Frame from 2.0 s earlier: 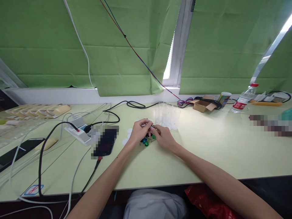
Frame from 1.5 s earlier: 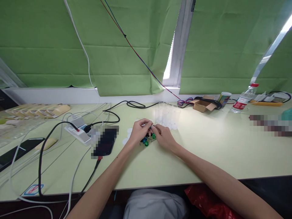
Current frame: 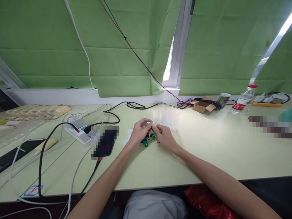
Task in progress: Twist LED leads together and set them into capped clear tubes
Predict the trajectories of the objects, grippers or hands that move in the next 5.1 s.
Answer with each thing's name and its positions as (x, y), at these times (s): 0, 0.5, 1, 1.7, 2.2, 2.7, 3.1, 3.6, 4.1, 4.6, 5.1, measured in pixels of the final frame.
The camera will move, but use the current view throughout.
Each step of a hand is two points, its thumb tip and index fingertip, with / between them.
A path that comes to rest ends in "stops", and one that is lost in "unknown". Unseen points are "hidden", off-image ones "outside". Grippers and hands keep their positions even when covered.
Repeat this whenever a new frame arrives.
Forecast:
blue LED bunch with twisted leads: (151, 128) (152, 128) (156, 128) (156, 129) (158, 130) (158, 128) (158, 128) (158, 128) (159, 129) (160, 131) (159, 134)
left hand: (154, 123)/(153, 124) (154, 123)/(150, 118) (158, 131)/(157, 115) (159, 132)/(160, 121) (161, 133)/(160, 119) (156, 125)/(157, 119) (156, 125)/(157, 120) (156, 126)/(157, 121) (156, 126)/(157, 121) (157, 127)/(158, 122) (159, 131)/(159, 123)
right hand: (153, 126)/(155, 134) (158, 122)/(157, 131) (160, 121)/(159, 122) (159, 123)/(158, 130) (162, 121)/(158, 123) (162, 120)/(159, 120) (162, 120)/(160, 123) (162, 120)/(160, 122) (161, 120)/(159, 121) (163, 120)/(159, 121) (162, 124)/(156, 123)

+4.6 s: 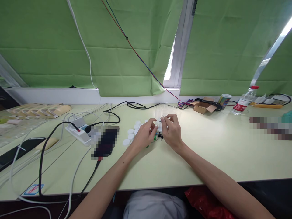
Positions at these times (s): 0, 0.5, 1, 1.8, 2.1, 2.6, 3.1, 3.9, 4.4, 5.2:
blue LED bunch with twisted leads: (160, 131) (160, 134) (155, 131) (166, 125) (164, 124) (163, 125) (164, 124) (163, 125) (162, 126) (155, 125)
left hand: (158, 127)/(158, 122) (159, 132)/(159, 123) (150, 128)/(153, 125) (151, 131)/(150, 133) (151, 133)/(152, 134) (153, 133)/(152, 135) (153, 133)/(152, 135) (154, 133)/(153, 135) (154, 132)/(153, 135) (152, 129)/(151, 132)
right hand: (163, 121)/(160, 121) (162, 124)/(157, 124) (159, 125)/(153, 123) (176, 116)/(168, 115) (175, 116)/(168, 115) (174, 117)/(167, 116) (175, 117)/(169, 115) (174, 117)/(167, 116) (172, 117)/(166, 117) (165, 116)/(163, 121)

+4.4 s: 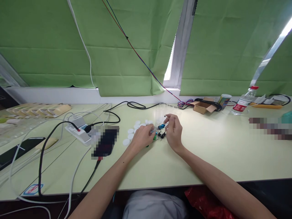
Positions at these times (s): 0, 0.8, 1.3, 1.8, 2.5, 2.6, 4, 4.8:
blue LED bunch with twisted leads: (162, 126) (155, 125) (155, 127) (154, 128) (153, 129) stops
right hand: (172, 117)/(166, 117) (165, 116)/(163, 121) (165, 116)/(165, 124) (161, 119)/(165, 126) (160, 121)/(165, 127) (159, 121)/(165, 127) (159, 120)/(164, 128) (159, 119)/(162, 123)

